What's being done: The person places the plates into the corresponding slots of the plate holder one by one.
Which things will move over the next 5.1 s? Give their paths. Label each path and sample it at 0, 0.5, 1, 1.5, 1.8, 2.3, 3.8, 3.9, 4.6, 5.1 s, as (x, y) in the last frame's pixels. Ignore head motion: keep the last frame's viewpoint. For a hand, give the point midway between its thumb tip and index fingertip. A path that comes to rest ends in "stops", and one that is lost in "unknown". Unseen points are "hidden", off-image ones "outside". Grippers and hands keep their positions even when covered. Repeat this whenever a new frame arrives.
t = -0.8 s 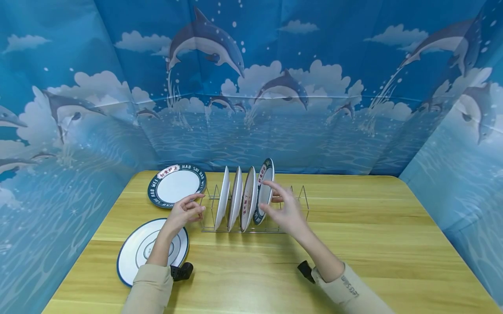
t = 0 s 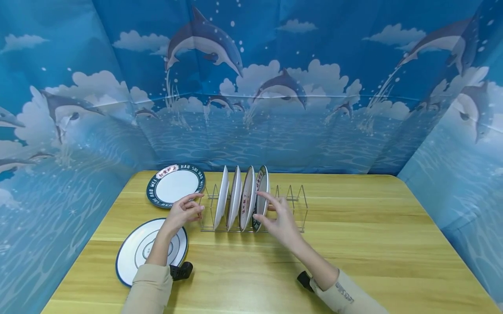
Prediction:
white plate with thin blue rim: (151, 252) (151, 252) (151, 252) (151, 252) (151, 252) (151, 252) (159, 230) (161, 226) (199, 199) (252, 160)
left hand: (211, 200) (211, 200) (183, 206) (156, 223) (138, 232) (119, 240) (139, 240) (140, 236) (179, 208) (201, 204)
right hand: (263, 204) (265, 202) (264, 214) (221, 243) (207, 242) (194, 240) (190, 222) (192, 217) (231, 194) (288, 166)

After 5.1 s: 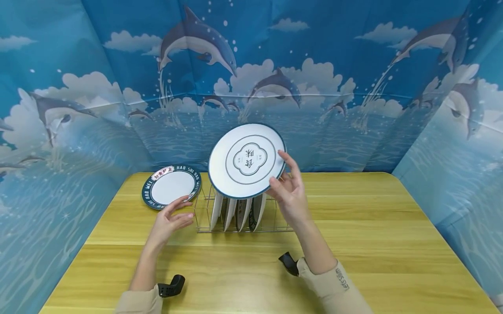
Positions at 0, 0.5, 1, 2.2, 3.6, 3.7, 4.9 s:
white plate with thin blue rim: (247, 160) (306, 146) (302, 168) (278, 186) (277, 192) stops
left hand: (197, 205) (204, 205) (206, 203) (208, 202) (211, 198) (206, 197) (155, 201)
right hand: (283, 165) (339, 156) (326, 172) (287, 188) (286, 193) (290, 186) (203, 182)

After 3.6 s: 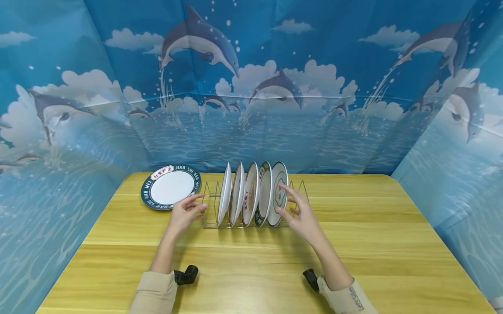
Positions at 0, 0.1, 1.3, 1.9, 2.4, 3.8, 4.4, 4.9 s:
left hand: (212, 199) (206, 198) (155, 201) (154, 201) (158, 201) (162, 206) (159, 205) (155, 196)
right hand: (287, 195) (292, 187) (204, 183) (190, 195) (196, 200) (194, 207) (193, 206) (190, 193)

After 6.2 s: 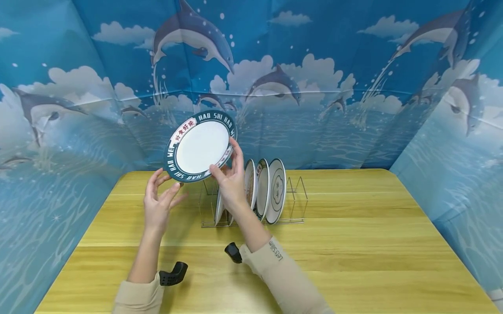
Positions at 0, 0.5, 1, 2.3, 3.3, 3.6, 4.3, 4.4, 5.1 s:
large plate with teal lettered rim: (200, 147) (264, 124) (329, 135) (308, 173) (292, 179) (291, 184) stops
left hand: (179, 177) (200, 191) (207, 195) (209, 195) stops
right hand: (228, 151) (297, 136) (361, 146) (336, 165) (304, 174) (302, 179) (306, 183) (313, 180) (313, 196)

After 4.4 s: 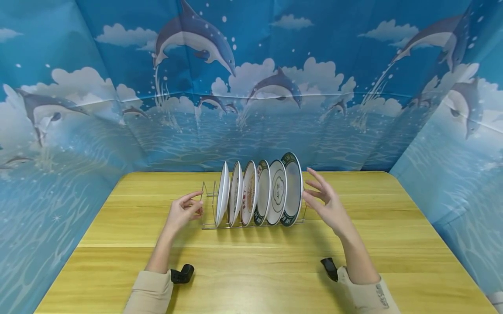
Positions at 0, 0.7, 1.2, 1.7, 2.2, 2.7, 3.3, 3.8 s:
small plate with teal lettered rim: (263, 193) (263, 193) (274, 188) (278, 185) (278, 185) (278, 185) (279, 185) hidden
white plate with thin blue rim: (277, 192) (277, 192) (286, 185) (289, 182) (289, 182) (289, 182) (289, 180) hidden
large plate with teal lettered rim: (292, 188) (292, 188) (299, 178) (300, 175) (300, 175) (300, 175) (298, 172) hidden
wire plate rack: (253, 211) (254, 211) (263, 211) (265, 212) (265, 212) (265, 212) (267, 213) hidden
left hand: (210, 197) (211, 198) (224, 213) (225, 207) (223, 197) (227, 198) (230, 209) unknown
right hand: (314, 181) (314, 197) (319, 183) (333, 168) (277, 198) (235, 218) (240, 226) unknown

